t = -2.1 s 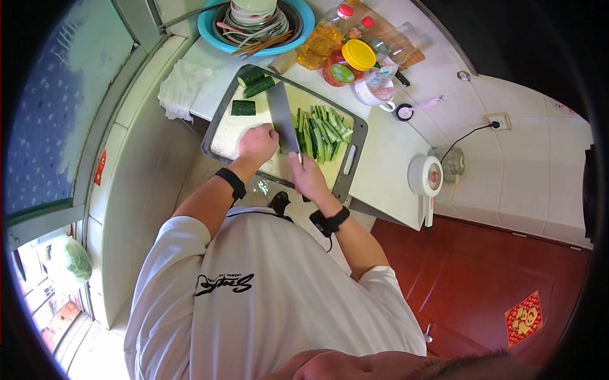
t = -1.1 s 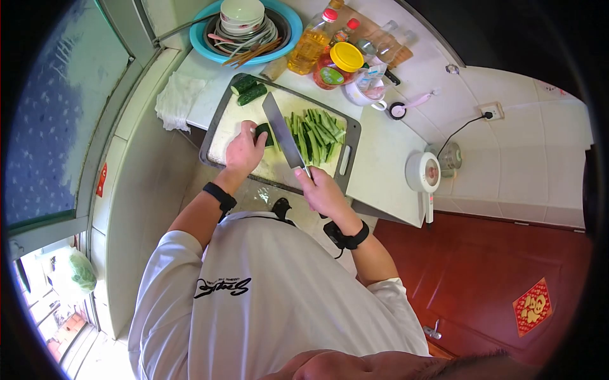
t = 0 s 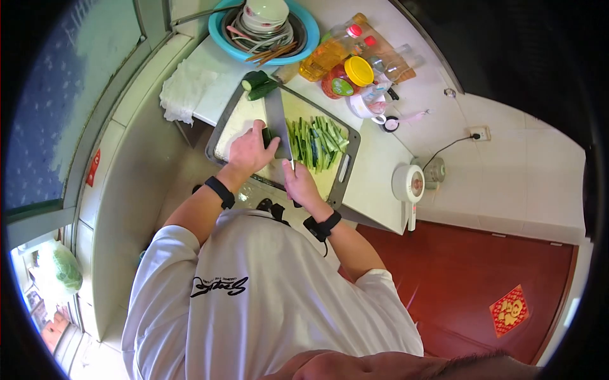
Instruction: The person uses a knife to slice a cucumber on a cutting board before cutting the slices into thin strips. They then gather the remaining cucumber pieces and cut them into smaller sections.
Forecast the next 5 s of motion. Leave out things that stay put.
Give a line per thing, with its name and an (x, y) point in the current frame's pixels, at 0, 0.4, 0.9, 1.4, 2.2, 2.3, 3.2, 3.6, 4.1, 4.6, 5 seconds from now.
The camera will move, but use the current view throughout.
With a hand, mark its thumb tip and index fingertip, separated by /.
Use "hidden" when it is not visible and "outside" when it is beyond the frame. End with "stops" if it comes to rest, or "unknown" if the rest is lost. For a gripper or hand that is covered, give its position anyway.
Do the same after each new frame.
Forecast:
steel cleaver: (279, 125) (312, 122) (310, 136) (293, 141) (288, 133) (288, 132) (286, 131) (283, 133) (285, 122) (288, 130) (284, 130)
short cucumber section: (268, 139) (285, 138) (274, 134) (280, 137) stops
left hand: (273, 140)/(260, 127) (259, 121)/(254, 103) (272, 139)/(264, 125) (279, 139)/(270, 129) (278, 139)/(269, 130) (279, 140)/(269, 131) (277, 140)/(270, 131) (276, 140)/(269, 131) (274, 140)/(267, 141) (277, 141)/(270, 145) (276, 141)/(270, 144)
right hand: (285, 161)/(284, 174) (313, 161)/(307, 174) (315, 173)/(309, 185) (302, 180)/(306, 190) unknown

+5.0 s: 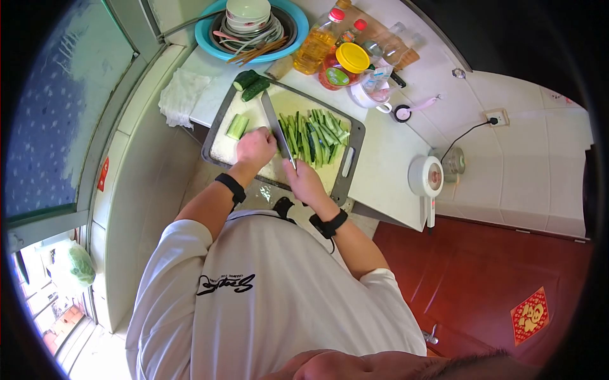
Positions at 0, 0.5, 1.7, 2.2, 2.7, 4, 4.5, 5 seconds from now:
steel cleaver: (276, 126) (275, 125) (276, 120) (278, 142) (272, 124) (277, 129) (280, 138) (279, 136)
pale cucumber half: (238, 126) (238, 126) (238, 126) (238, 126) (238, 126) (264, 132) stops
right hand: (286, 165)/(292, 176) (285, 164)/(290, 177) (284, 155)/(286, 170) (293, 181)/(300, 192) (285, 162)/(290, 175) (284, 166)/(291, 178) (289, 178)/(295, 189) (288, 176)/(292, 188)

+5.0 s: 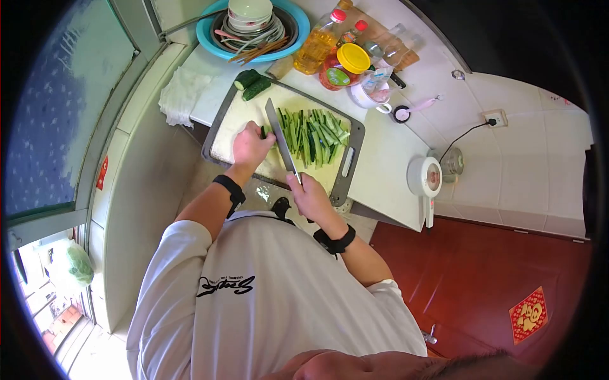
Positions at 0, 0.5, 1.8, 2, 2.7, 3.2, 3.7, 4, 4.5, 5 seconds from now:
steel cleaver: (280, 136) (280, 137) (277, 138) (271, 130) (274, 136) (274, 138) (274, 142) (268, 125) (270, 123) (281, 141)
right hand: (289, 175)/(293, 188) (289, 175)/(293, 189) (287, 177)/(293, 188) (279, 167)/(287, 177) (285, 175)/(291, 187) (284, 176)/(291, 188) (285, 181)/(292, 192) (278, 161)/(284, 174) (283, 160)/(288, 171) (294, 181)/(301, 193)

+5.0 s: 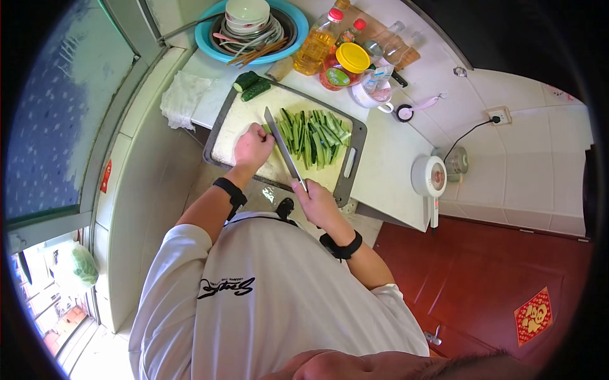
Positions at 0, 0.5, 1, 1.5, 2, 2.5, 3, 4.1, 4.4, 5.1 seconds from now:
steel cleaver: (281, 142) (279, 141) (276, 138) (271, 133) (272, 135) (269, 136) (270, 142) (264, 133) (263, 130) (275, 151)
right hand: (294, 183)/(302, 195) (290, 179)/(298, 193) (287, 176)/(294, 191) (282, 171)/(288, 183) (285, 172)/(293, 184) (282, 173)/(292, 183) (281, 178)/(292, 187) (279, 169)/(288, 180) (277, 166)/(285, 178) (289, 188)/(297, 200)

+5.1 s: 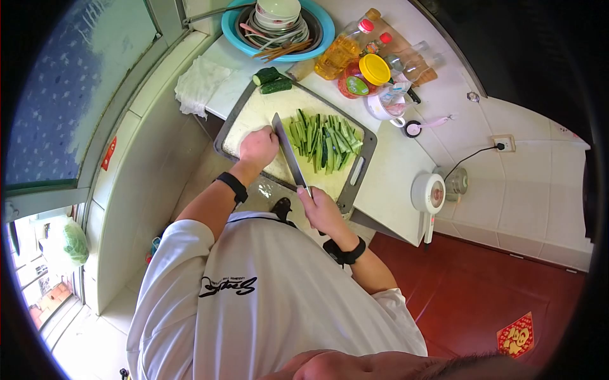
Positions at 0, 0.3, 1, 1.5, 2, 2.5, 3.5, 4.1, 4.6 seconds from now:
steel cleaver: (288, 150) (275, 121) (278, 125) (281, 141) (304, 139) (313, 140) (322, 160) stops
tapered cucumber end piece: (276, 86) (276, 86) (276, 86) (276, 86) (283, 84) (268, 108) (262, 118) stops
pile of cucumber strips: (324, 140) (324, 140) (324, 140) (324, 140) (324, 140) (324, 140) (346, 142) (350, 143) (360, 145)
left hand: (273, 134)/(270, 137) (273, 134)/(269, 137) (273, 134)/(269, 138) (250, 114)/(249, 117) (273, 98)/(278, 83) (257, 117)/(260, 102) (328, 143)/(326, 134) (322, 136)/(319, 127) (335, 123)/(333, 121)
right hand: (298, 189)/(304, 202) (285, 161)/(290, 173) (289, 165)/(294, 181) (295, 177)/(300, 193) (312, 177)/(314, 188) (317, 180)/(313, 195) (337, 190)/(348, 190) (340, 194)/(351, 195) (340, 198)/(350, 199)

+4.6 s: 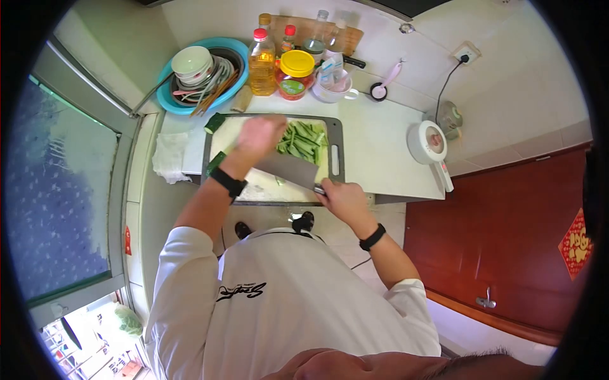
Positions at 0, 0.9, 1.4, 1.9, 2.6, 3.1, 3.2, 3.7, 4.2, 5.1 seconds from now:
steel cleaver: (287, 169) (275, 164) (281, 157) (278, 161) (309, 144) (265, 155) (257, 158) (253, 167) (279, 145) (272, 151)
tapered cucumber end piece: (216, 162) (216, 162) (216, 162) (216, 162) (227, 163) (232, 170) (231, 170) (230, 165) (238, 158) (210, 162)
thick dark green cucumber chunk: (214, 123) (231, 146) (249, 164) (222, 132) stops
pile of cucumber strips: (302, 141) (273, 144) stops
left hand: (283, 131)/(281, 130) (232, 153)/(221, 142) (255, 167)/(241, 154) (219, 148)/(215, 132) (230, 169)/(227, 152) (237, 169)/(221, 165) (237, 171)/(222, 170) (239, 166)/(227, 167) (242, 161)/(235, 150) (228, 168)/(230, 155)
right hand: (320, 194)/(330, 190) (299, 196)/(310, 200) (303, 189)/(312, 194) (299, 196)/(308, 205) (329, 177)/(330, 191) (289, 192)/(296, 202) (283, 195)/(291, 201) (278, 199)/(292, 203) (294, 186)/(298, 198) (294, 187)/(298, 197)

